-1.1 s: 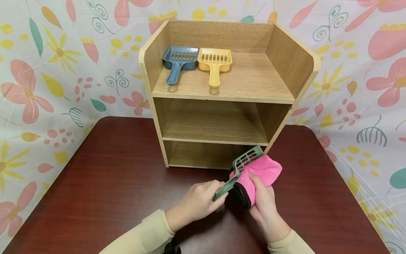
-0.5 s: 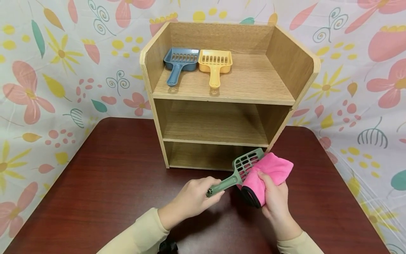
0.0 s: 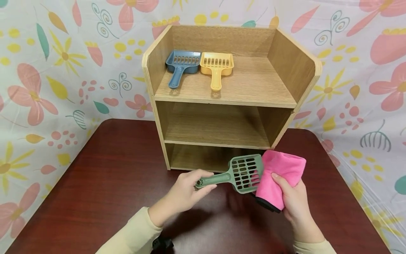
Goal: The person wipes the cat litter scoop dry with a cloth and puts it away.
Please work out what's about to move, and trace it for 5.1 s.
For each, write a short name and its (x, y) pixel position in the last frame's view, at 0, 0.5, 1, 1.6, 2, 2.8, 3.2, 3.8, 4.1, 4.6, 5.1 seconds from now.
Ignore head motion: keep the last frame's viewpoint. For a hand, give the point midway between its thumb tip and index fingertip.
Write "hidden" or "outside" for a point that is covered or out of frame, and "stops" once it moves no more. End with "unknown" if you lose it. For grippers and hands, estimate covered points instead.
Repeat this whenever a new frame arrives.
green litter scoop: (238, 175) (239, 166) (249, 138) (253, 107) (255, 97) (254, 93) (256, 85) (255, 76) (254, 73) (252, 69) (252, 68)
pink cloth with black trim: (279, 179) (296, 174) (298, 173) (296, 173) (295, 174) (295, 174) (296, 174) (296, 174) stops
left hand: (221, 182) (214, 170) (215, 146) (227, 118) (234, 109) (259, 120) (270, 111) (273, 101) (273, 97) (271, 92) (263, 107)
right hand: (282, 172) (302, 167) (305, 165) (304, 166) (303, 166) (303, 166) (304, 167) stops

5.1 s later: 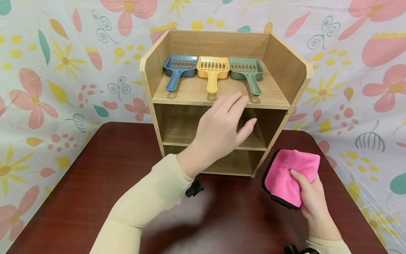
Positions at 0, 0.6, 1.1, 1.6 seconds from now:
pink cloth with black trim: (291, 177) (283, 182) (277, 194) (278, 194)
left hand: (257, 108) (213, 152) (198, 169) (190, 173)
right hand: (301, 167) (291, 174) (288, 182) (288, 183)

